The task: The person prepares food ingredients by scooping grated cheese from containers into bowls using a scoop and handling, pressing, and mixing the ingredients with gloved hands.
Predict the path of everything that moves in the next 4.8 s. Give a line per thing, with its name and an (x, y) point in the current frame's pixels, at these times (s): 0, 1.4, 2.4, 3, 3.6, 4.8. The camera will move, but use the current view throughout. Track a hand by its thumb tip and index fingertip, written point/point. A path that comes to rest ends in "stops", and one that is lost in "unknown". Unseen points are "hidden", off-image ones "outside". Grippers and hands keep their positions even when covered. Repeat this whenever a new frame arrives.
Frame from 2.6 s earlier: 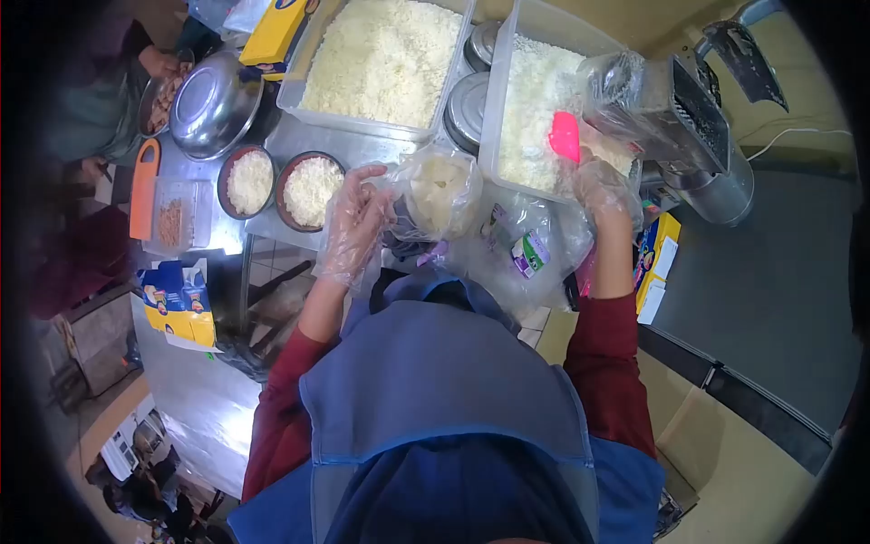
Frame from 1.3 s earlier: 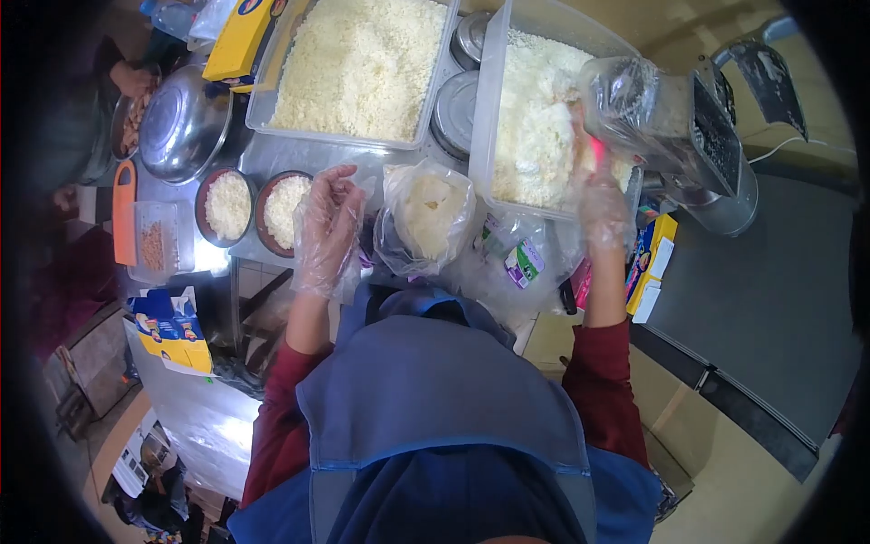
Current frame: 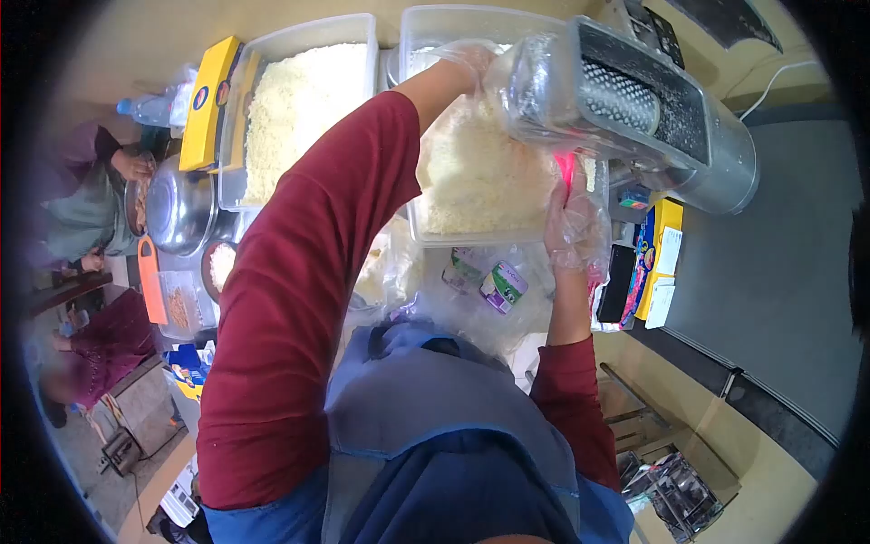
pink plastic scoop: (567, 169) (528, 213) (528, 213) (528, 213) (528, 213) (549, 152)
white cheese chunk: hidden hidden hidden (443, 114) (459, 179) hidden
left hand: (479, 85)/(483, 74) (327, 251)/(361, 221) (341, 287)/(336, 247) (333, 293)/(326, 259) (328, 307)/(328, 258) (348, 165)/(341, 146)
right hand: (561, 183)/(576, 157) (454, 267)/(442, 241) (476, 195)/(468, 154) (456, 120)/(447, 106) (479, 169)/(470, 140) (546, 153)/(556, 144)

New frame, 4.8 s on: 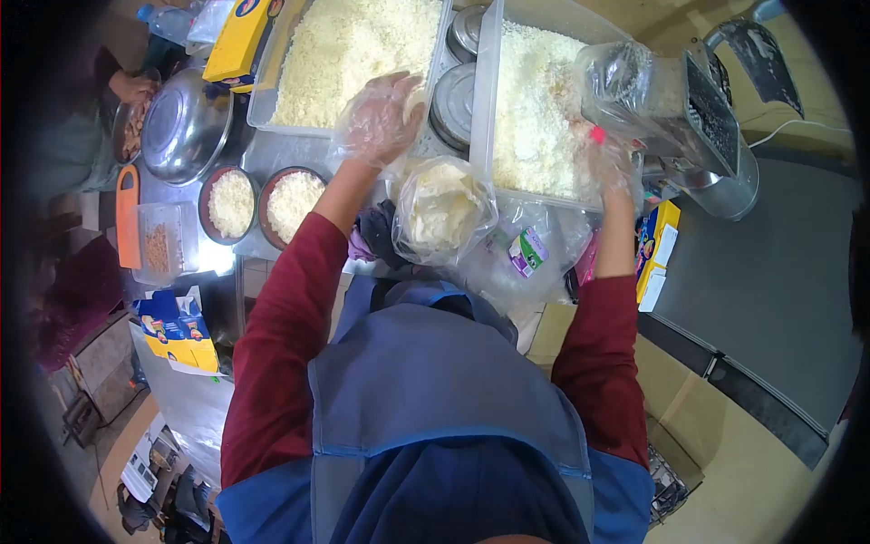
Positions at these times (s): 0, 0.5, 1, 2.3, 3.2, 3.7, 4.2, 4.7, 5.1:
pink plastic scoop: (598, 137) (601, 142) (606, 142) (587, 137) (579, 127) (572, 91) (583, 132) (573, 86) (607, 153)
right hand: (593, 138)/(598, 132) (594, 159)/(600, 154) (615, 156)/(624, 166) (598, 163)/(601, 141) (565, 153)/(570, 159) (567, 117)/(572, 116) (565, 151)/(571, 162) (574, 109)/(579, 103) (603, 167)/(614, 170)

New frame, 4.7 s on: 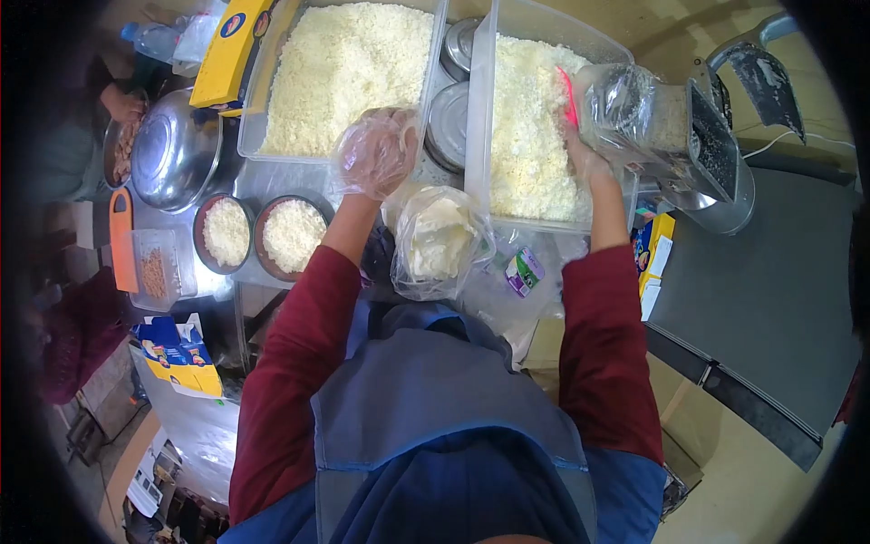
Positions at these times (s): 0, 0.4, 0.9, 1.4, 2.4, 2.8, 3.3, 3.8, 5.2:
pink plastic scoop: (570, 105) (603, 173) (571, 88) (582, 158) (599, 168) (601, 168) (600, 166) (606, 186) (564, 154)
left hand: (411, 130)/(409, 117) (410, 131)/(412, 118) (408, 130)/(409, 117) (410, 130)/(412, 117) (472, 125)/(481, 110) (550, 155)/(554, 153) (557, 142)/(554, 133) (533, 235)/(530, 226) (413, 133)/(405, 112)
right hand: (570, 128)/(575, 120) (600, 188)/(610, 188) (579, 121)/(587, 117) (585, 183)/(592, 183) (601, 188)/(606, 175) (602, 186)/(602, 173) (599, 185)/(599, 183) (614, 209)/(612, 193) (575, 177)/(578, 172)

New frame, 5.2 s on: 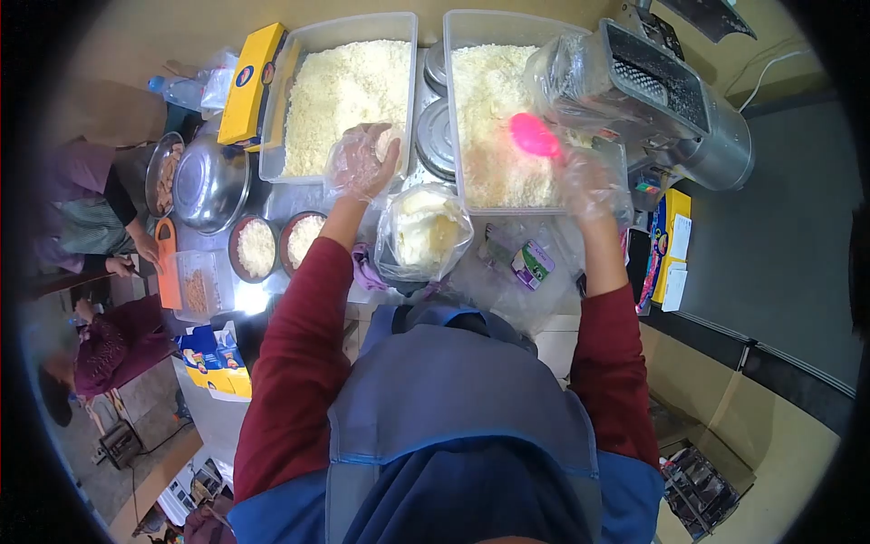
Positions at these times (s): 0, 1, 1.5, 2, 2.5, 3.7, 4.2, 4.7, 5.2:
pink plastic scoop: (540, 139) (519, 124) (502, 157) (533, 154) (524, 146) (533, 94) (570, 155) (562, 190) (542, 189)
left hand: (397, 144)/(388, 128) (388, 143)/(383, 134) (393, 144)/(387, 137) (389, 146)/(383, 139) (388, 144)/(383, 137) (390, 145)/(383, 139) (361, 147)/(347, 126) (236, 315)/(239, 323) (231, 299)/(241, 294)
right hand: (553, 158)/(560, 155) (528, 146)/(535, 132) (527, 187)/(530, 166) (520, 164)/(530, 155) (521, 159)/(527, 139) (532, 127)/(538, 110) (521, 180)/(527, 144) (541, 205)/(548, 163) (554, 224)/(559, 176)

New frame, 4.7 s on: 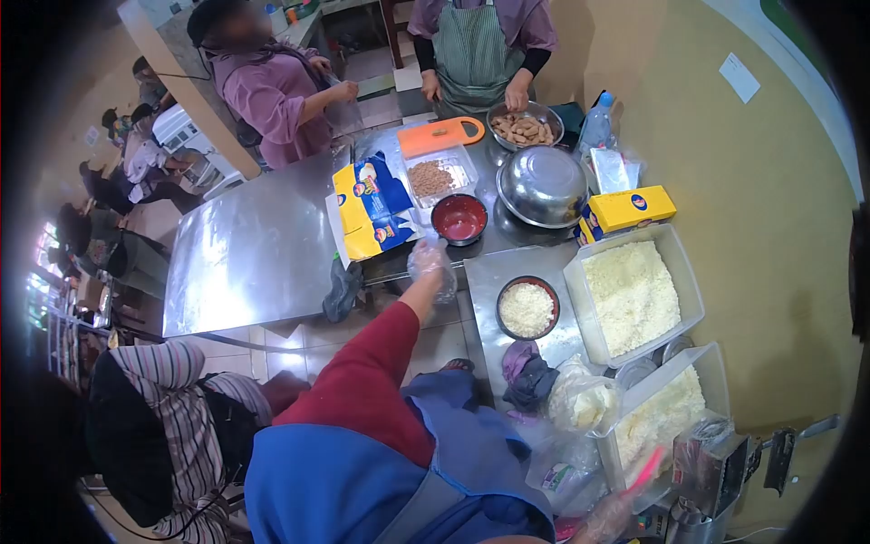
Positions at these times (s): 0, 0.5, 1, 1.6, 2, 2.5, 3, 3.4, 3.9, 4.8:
pink plastic scoop: (646, 472) (639, 461) (683, 411) (637, 308) (658, 278) (627, 280) (601, 295) (617, 295) (645, 260) (661, 280)
red and black bowl: (459, 219) (459, 220) (463, 204) (500, 213) (514, 220) (541, 229) (561, 208) (580, 224) (627, 259) (569, 206)
left hand: (447, 241)/(431, 241) (440, 222)/(441, 230) (458, 221)/(457, 219) (484, 225)/(486, 218) (491, 223)/(494, 221) (512, 209)/(519, 212) (540, 181)/(546, 185) (574, 205)/(568, 194) (621, 229)/(619, 235) (551, 176)/(551, 186)
right hand: (632, 466)/(657, 455) (620, 480)/(651, 466) (663, 435)/(676, 432) (641, 324)/(643, 325) (656, 287)/(658, 292) (634, 294)/(633, 295) (603, 302)/(604, 304) (623, 305)/(618, 313) (651, 298)/(659, 267) (657, 291)/(661, 290)

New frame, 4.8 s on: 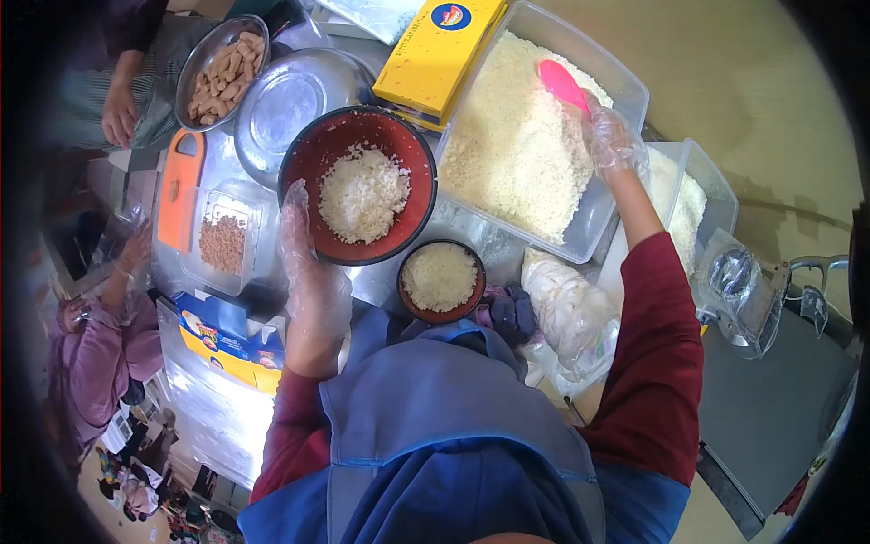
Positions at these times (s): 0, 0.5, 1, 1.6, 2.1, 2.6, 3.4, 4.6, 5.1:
pink plastic scoop: (565, 87) (502, 178) (567, 145) (575, 114) (545, 169) (528, 189) (585, 118) (513, 183) (572, 147)
red and black bowl: (357, 185) (374, 182) (445, 162) (439, 149) (372, 158) (398, 151) (485, 148) (384, 150) (518, 160)
left hand: (286, 203)/(307, 170) (303, 194)/(322, 164) (401, 162)/(386, 130) (380, 149)/(393, 125) (308, 172)/(317, 145) (339, 166)/(341, 141) (427, 143)/(440, 123) (331, 172)/(334, 148) (459, 151)/(474, 137)
right hand: (571, 111)/(574, 97) (515, 192)/(512, 178) (599, 177)/(590, 163) (602, 143)/(596, 115) (562, 185)/(552, 168) (538, 202)/(531, 194) (623, 186)/(613, 127) (524, 200)/(513, 187) (611, 218)/(610, 163)

